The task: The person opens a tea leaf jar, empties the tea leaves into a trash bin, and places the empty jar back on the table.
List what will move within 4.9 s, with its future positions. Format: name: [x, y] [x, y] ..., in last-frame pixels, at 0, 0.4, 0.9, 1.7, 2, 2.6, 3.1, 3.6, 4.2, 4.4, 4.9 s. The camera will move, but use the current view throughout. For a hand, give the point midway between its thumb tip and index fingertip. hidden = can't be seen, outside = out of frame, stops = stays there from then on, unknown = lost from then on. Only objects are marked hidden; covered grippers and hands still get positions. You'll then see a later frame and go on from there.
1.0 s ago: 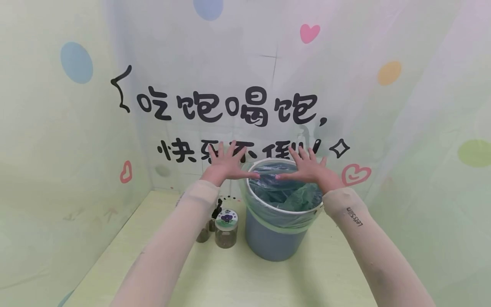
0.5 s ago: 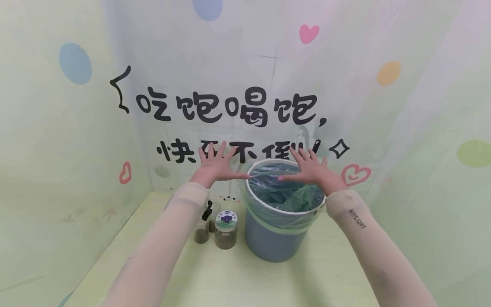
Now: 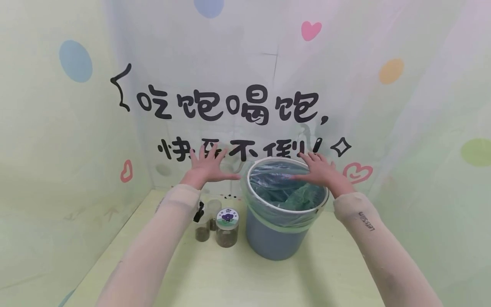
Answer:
right hand: [289, 165] [297, 170] [301, 175] [302, 178] [302, 179] [302, 178] stops

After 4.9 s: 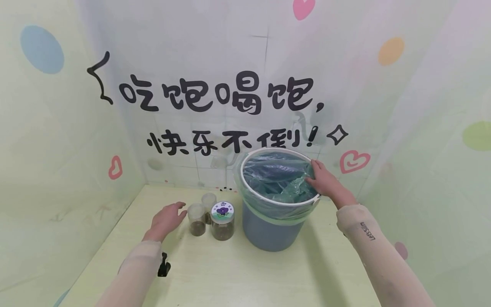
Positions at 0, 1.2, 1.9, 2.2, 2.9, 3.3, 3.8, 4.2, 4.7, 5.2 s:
left hand: [179, 208] [182, 217] [187, 219] [188, 218] [189, 219] [189, 219] [189, 220] [189, 220] [187, 220] [185, 218]

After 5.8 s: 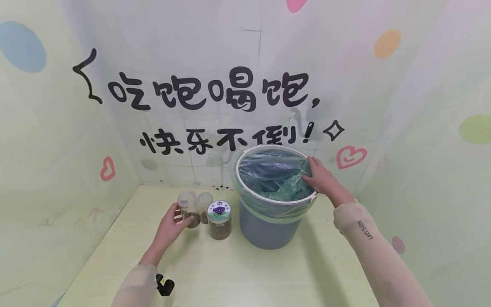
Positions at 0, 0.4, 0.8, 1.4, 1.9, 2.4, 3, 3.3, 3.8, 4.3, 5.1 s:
small clear tea leaf jar: [189, 211] [193, 203] [199, 191] [211, 170] [216, 166] [224, 160] [231, 161] stops
translucent plastic jar lid: [186, 198] [190, 189] [197, 177] [212, 154] [221, 150] [234, 148] [244, 149] [247, 149] [248, 150] [247, 153] [247, 154]
left hand: [182, 209] [185, 202] [192, 189] [205, 171] [209, 163] [218, 160] [228, 162] stops

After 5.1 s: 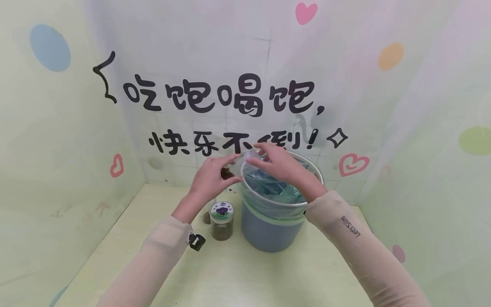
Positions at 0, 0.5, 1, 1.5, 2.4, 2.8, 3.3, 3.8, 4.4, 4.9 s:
right hand: [243, 152] [243, 155] [243, 158] [244, 155] [244, 160] [244, 160] [245, 163] [246, 157] [246, 164] [246, 164]

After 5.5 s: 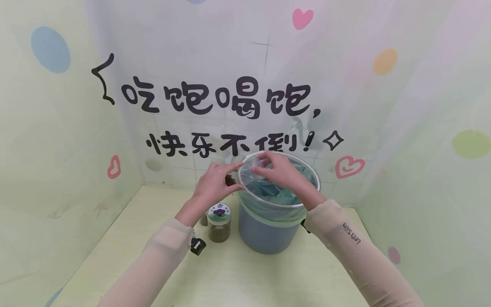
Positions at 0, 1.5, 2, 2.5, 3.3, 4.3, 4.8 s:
translucent plastic jar lid: [256, 166] [257, 167] [257, 167] [260, 167] [270, 165] [296, 162] [311, 163]
right hand: [247, 164] [245, 165] [245, 166] [249, 165] [258, 164] [283, 162] [299, 163]

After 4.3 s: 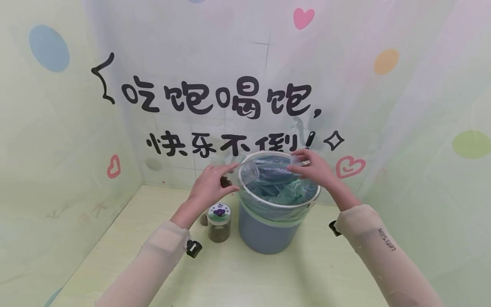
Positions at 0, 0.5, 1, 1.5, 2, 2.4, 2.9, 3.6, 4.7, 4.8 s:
translucent plastic jar lid: [296, 162] [312, 163] [325, 172] [329, 182] [330, 185] [330, 190] [330, 196] [330, 204] [326, 220] [326, 221]
right hand: [283, 162] [300, 163] [312, 170] [317, 180] [319, 184] [319, 189] [320, 196] [321, 205] [317, 219] [316, 220]

